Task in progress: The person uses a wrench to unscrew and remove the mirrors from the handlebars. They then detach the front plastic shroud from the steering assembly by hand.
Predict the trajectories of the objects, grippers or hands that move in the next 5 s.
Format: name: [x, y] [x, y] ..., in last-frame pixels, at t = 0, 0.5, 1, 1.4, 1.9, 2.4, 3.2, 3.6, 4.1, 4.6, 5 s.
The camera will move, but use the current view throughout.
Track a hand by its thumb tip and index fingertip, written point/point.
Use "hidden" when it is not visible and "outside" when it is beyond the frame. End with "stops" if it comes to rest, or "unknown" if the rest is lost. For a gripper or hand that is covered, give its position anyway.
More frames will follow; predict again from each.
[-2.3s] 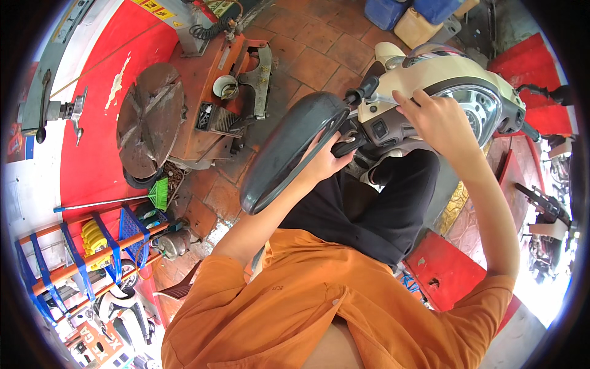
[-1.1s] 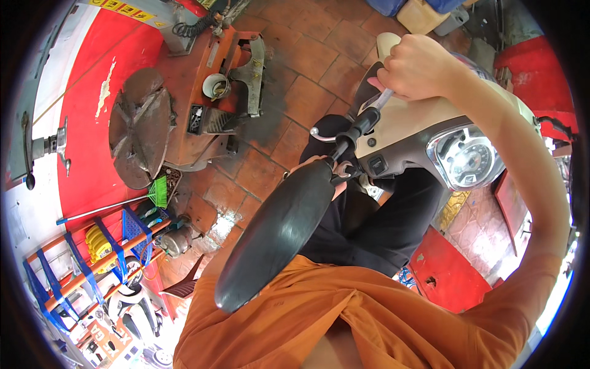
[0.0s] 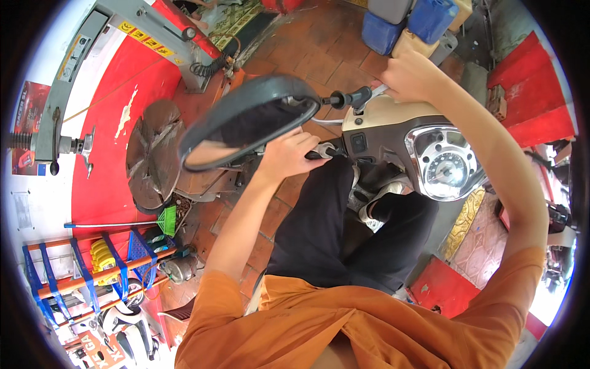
small silver combination wrench: [380, 90] [424, 74] [423, 71] [423, 68] [420, 67] [417, 66] [415, 247] [412, 225] [384, 261] [366, 266] [352, 269]
large silver combination wrench: [304, 148] [325, 82] [329, 87] [329, 85] [329, 84] [326, 85] [329, 84] [334, 82] [326, 82] [328, 267] [340, 254]
cream scooter handlebar with speedometer: [441, 155] [459, 156] stops
left hand: [324, 156]/[316, 143] [346, 105]/[345, 89] [347, 112]/[350, 95] [346, 109]/[345, 94] [346, 110]/[345, 93] [344, 110]/[345, 93] [351, 107]/[348, 94] [362, 117]/[356, 89] [351, 97]/[350, 79] [310, 228]/[326, 258] [348, 217]/[345, 237]
right hand: [379, 85]/[400, 82] [423, 68]/[441, 79] [418, 66]/[438, 71] [416, 66]/[435, 67] [425, 67]/[426, 65] [422, 68]/[422, 60] [406, 242]/[391, 259] [402, 231]/[390, 236] [381, 264]/[365, 264] [336, 272]/[340, 270] [347, 268]/[358, 272]

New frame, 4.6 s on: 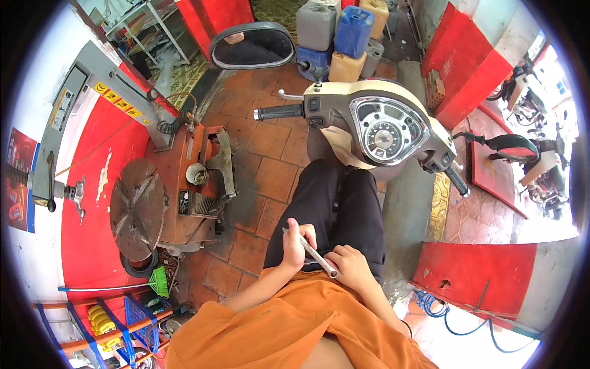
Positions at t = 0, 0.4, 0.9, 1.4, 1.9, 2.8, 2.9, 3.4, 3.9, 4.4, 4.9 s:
small silver combination wrench: [348, 247] [337, 255] [344, 232] [314, 257] [324, 255] stops
large silver combination wrench: [313, 252] [319, 240] [321, 213] [268, 202] [325, 226] [345, 222] [342, 223] [339, 221] stops
black oval rear-view mirror: [252, 46] [252, 46] [252, 46] [252, 46] [252, 46] [263, 34] [264, 31] [261, 37] [257, 36] [256, 38] [264, 43]
left hand: [285, 219]/[309, 247] [314, 203]/[320, 225] [330, 200]/[332, 223] [235, 172]/[257, 192] [299, 188]/[320, 209] [244, 18]/[225, 28] [244, 14]/[227, 23] [236, 39]/[243, 38] [315, 55]/[314, 57] [324, 63]/[313, 57] [320, 81]/[313, 76]
right hand: [324, 262]/[328, 260] [333, 256]/[344, 257] [335, 238]/[331, 233] [326, 260]/[324, 251] [339, 246]/[350, 222] [347, 234]/[344, 232] [346, 235]/[343, 233] [344, 235]/[342, 232] stops

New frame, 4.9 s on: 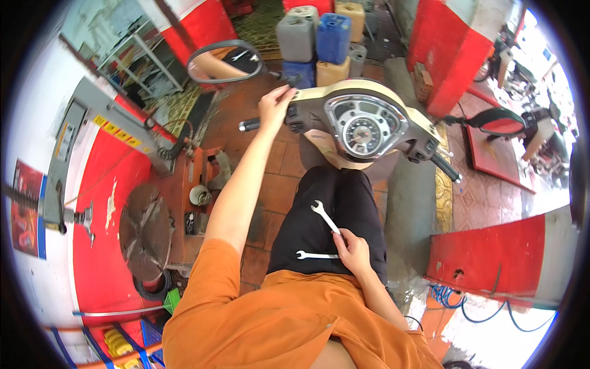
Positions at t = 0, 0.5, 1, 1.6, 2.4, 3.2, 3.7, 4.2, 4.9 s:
large silver combination wrench: [331, 223] [454, 177] [448, 150] [442, 143] [449, 148] [446, 143] [448, 143] [448, 142] [348, 249]
left hand: [297, 92]/[290, 89] [303, 157]/[299, 143] [284, 117]/[274, 119] [287, 137]/[271, 121] [358, 99]/[348, 89] [356, 90]/[351, 80] stops
right hand: [336, 235]/[338, 233] [450, 191]/[451, 191] [451, 160]/[454, 157] [443, 156]/[446, 151] [450, 159]/[452, 154] [449, 156]/[451, 152] [452, 153]/[455, 153] [451, 151]/[454, 152] [353, 258]/[359, 250]

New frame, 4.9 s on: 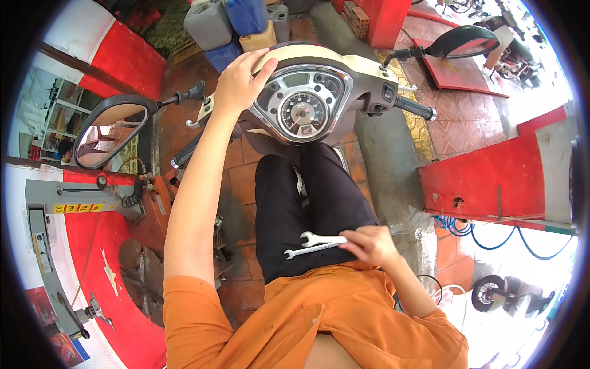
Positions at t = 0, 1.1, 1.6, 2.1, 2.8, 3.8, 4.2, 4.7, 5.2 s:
small silver combination wrench: [312, 249] [328, 250] [368, 180] [420, 110] [407, 85] [402, 80] [402, 80] [399, 80] [394, 85]
large silver combination wrench: [334, 240] [334, 257] [324, 255] [323, 249] stops
left hand: [277, 61]/[268, 51] [323, 269]/[318, 257] [319, 273]/[317, 254] [320, 254]/[316, 243] [284, 65]/[276, 49] [283, 65]/[273, 51] stops
right hand: [343, 246]/[346, 236] [331, 251]/[325, 243] [377, 195]/[385, 195] [426, 125]/[415, 128] [417, 101]/[416, 88] [411, 93]/[410, 81] [410, 92]/[411, 82] [408, 91]/[409, 83] [394, 98]/[399, 95]

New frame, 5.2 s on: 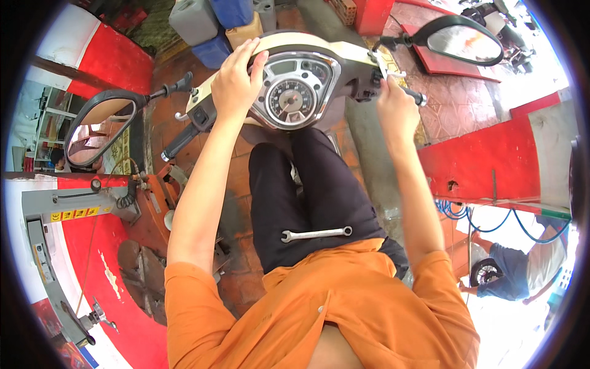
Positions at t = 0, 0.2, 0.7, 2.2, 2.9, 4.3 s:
small silver combination wrench: [383, 69] [383, 67] [392, 142] [255, 74] [255, 72] [248, 78]
black oval rear-view mirror: [459, 40] [459, 40] [459, 40] outside outside outside
left hand: [267, 52]/[258, 40] [267, 52]/[257, 40] [306, 116]/[292, 93] [249, 53]/[246, 58] [250, 51]/[246, 55] [247, 56]/[244, 61]
right hand: [384, 81]/[389, 79] [385, 77]/[390, 76] [388, 160]/[387, 150] outside [384, 10]/outside outside

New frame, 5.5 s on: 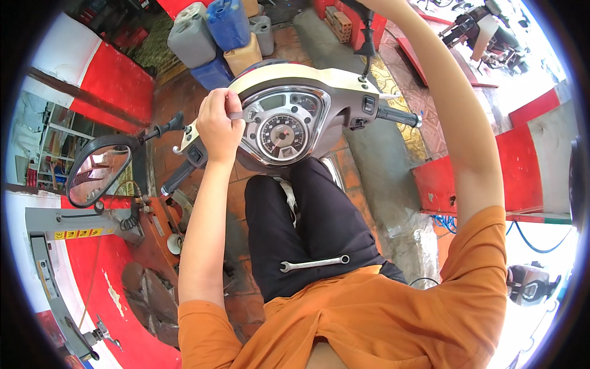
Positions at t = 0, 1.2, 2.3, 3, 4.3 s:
black oval rear-view mirror: [355, 5] [436, 29] [393, 45] [452, 50] [319, 1]
right hand: outside [391, 45]/[379, 40] [367, 58]/[369, 47] [406, 59]/[400, 55] [353, 29]/[344, 37]

